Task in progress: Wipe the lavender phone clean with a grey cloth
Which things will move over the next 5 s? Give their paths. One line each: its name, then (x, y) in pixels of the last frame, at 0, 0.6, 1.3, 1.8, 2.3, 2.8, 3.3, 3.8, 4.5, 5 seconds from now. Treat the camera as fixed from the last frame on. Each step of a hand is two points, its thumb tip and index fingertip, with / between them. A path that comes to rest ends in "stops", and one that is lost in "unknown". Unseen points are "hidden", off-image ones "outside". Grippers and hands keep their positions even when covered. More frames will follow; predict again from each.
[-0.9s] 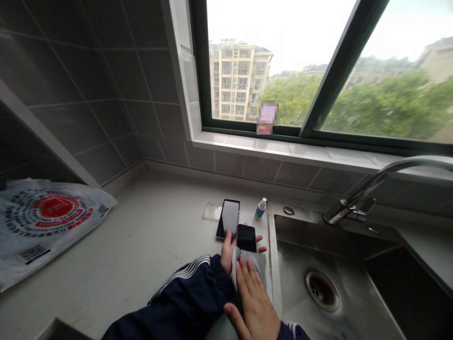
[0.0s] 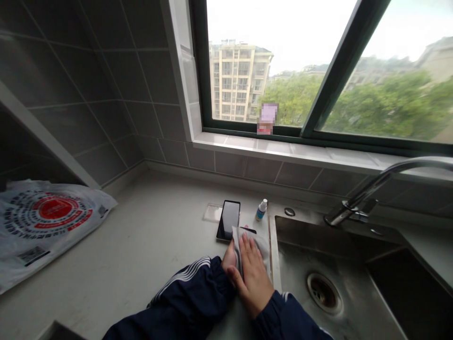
lavender phone: (249, 232) (247, 238) (247, 233) (247, 238) (247, 242) (247, 247) (248, 230) (247, 236) (246, 245) hidden
grey cloth: (253, 247) (255, 260) (253, 251) (255, 263) (240, 236) (253, 271) (249, 246) (244, 242) (245, 275) (247, 240)
right hand: (230, 266)/(240, 239) (229, 287)/(237, 252) (229, 270)/(239, 242) (229, 294)/(238, 259) (230, 244)/(238, 226) (224, 315)/(241, 273) (228, 266)/(236, 238) (230, 264)/(239, 236) (234, 308)/(242, 269) (236, 250)/(247, 228)

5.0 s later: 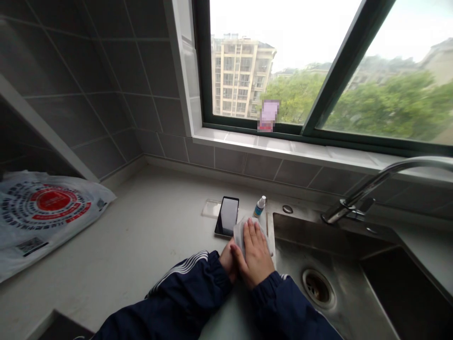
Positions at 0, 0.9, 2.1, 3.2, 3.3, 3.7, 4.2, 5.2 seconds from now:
lavender phone: hidden hidden (249, 245) (242, 237) stops
grey cloth: (245, 236) (247, 256) (251, 272) (258, 278) (260, 276) (269, 266) (276, 258) (252, 259)
right hand: (234, 245)/(245, 224) (247, 281)/(247, 253) (268, 253)/(258, 245) (267, 251)/(252, 246) (268, 251)/(251, 248) (278, 247)/(262, 244) (290, 245)/(277, 238) (257, 280)/(251, 254)

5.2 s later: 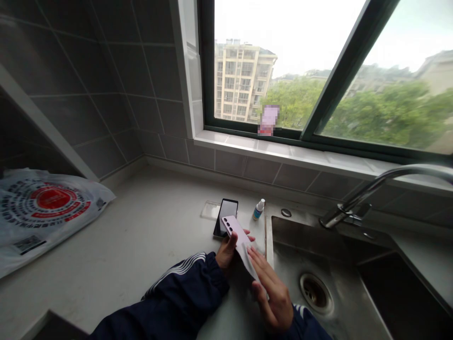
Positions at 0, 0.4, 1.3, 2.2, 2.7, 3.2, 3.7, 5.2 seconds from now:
left hand: (233, 232)/(247, 233) (233, 232)/(247, 233) (234, 232)/(249, 234) (235, 234)/(250, 236) (237, 237)/(252, 237) (239, 240)/(254, 237) (242, 242)/(258, 236) (240, 237)/(255, 236)
right hand: (255, 282)/(249, 256) (254, 283)/(248, 258) (261, 282)/(251, 260) (253, 277)/(248, 256) (250, 281)/(247, 253) (246, 285)/(247, 252) (242, 289)/(245, 254) (245, 289)/(246, 254)

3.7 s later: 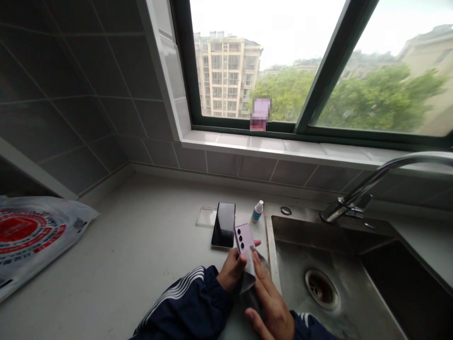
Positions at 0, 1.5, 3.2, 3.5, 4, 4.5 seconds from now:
grey cloth: (251, 274) (251, 272) (244, 262) (245, 261) (245, 263) (245, 265)
left hand: (243, 257)/(259, 244) (240, 250)/(256, 244) (228, 243)/(259, 245) (237, 248)/(257, 235) (236, 247)/(258, 234) (234, 245)/(256, 233)
right hand: (247, 310)/(247, 268) (251, 310)/(249, 267) (243, 286)/(236, 250) (243, 270)/(240, 237) (244, 268)/(241, 236) (244, 275)/(237, 242)

